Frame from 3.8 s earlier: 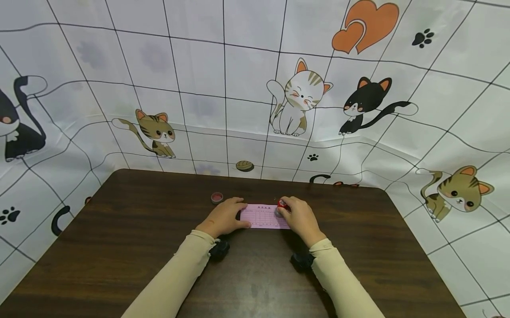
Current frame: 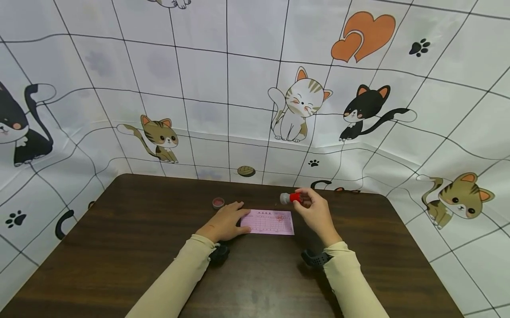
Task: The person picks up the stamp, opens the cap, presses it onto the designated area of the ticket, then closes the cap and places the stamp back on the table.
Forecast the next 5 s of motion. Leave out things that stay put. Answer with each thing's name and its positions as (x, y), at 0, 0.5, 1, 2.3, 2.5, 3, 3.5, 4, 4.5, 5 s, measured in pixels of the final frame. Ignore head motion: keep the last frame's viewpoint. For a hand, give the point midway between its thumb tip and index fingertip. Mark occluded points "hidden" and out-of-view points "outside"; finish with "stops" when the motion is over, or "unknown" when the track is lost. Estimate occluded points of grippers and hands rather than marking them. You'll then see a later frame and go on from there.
red and grey stamp: (292, 197) (293, 197) (293, 198) (292, 198) (291, 197) (290, 195) (288, 194) (284, 194) (277, 196) (272, 199)
round grey stamp cap: (218, 202) (218, 202) (218, 202) (220, 199) (223, 194) (228, 189) (234, 189) (241, 192) (250, 196) (254, 199)
left hand: (248, 219) (248, 215) (219, 195) (220, 197) (222, 194) (228, 190) (234, 188) (241, 192) (250, 196) (253, 200)
right hand: (291, 197) (292, 197) (292, 198) (291, 198) (290, 197) (289, 196) (286, 195) (284, 196) (276, 198) (272, 201)

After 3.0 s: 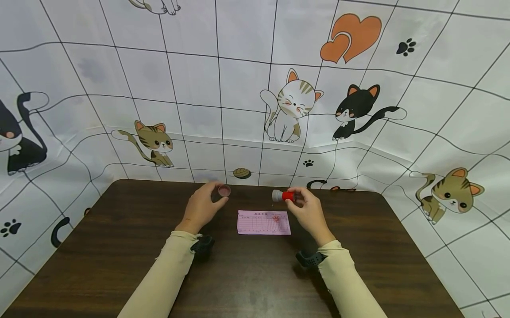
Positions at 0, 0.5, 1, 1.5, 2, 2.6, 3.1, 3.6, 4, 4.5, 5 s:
red and grey stamp: (285, 195) (283, 194) (280, 195) (272, 197) (267, 200) (266, 202) (266, 206) stops
round grey stamp cap: (224, 191) (229, 191) (236, 194) (245, 197) (250, 200) (251, 202) (253, 205) stops
left hand: (224, 192) (230, 190) (236, 194) (246, 197) (248, 202) (250, 203) (252, 206) stops
right hand: (284, 196) (282, 196) (279, 196) (272, 199) (268, 201) (266, 204) (264, 208) stops

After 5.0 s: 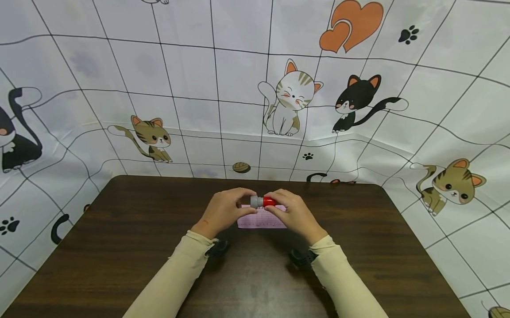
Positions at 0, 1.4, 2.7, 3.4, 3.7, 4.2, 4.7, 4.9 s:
red and grey stamp: (266, 201) (266, 202) (267, 198) (267, 199) (267, 198) (270, 197) (285, 192) (291, 190)
round grey stamp cap: (253, 201) (254, 203) (253, 198) (253, 199) (254, 198) (257, 197) (273, 191) (279, 189)
left hand: (253, 203) (254, 203) (252, 200) (253, 201) (253, 200) (256, 199) (245, 195) (242, 197)
right hand: (262, 204) (262, 205) (266, 200) (265, 201) (266, 200) (268, 198) (284, 192) (290, 190)

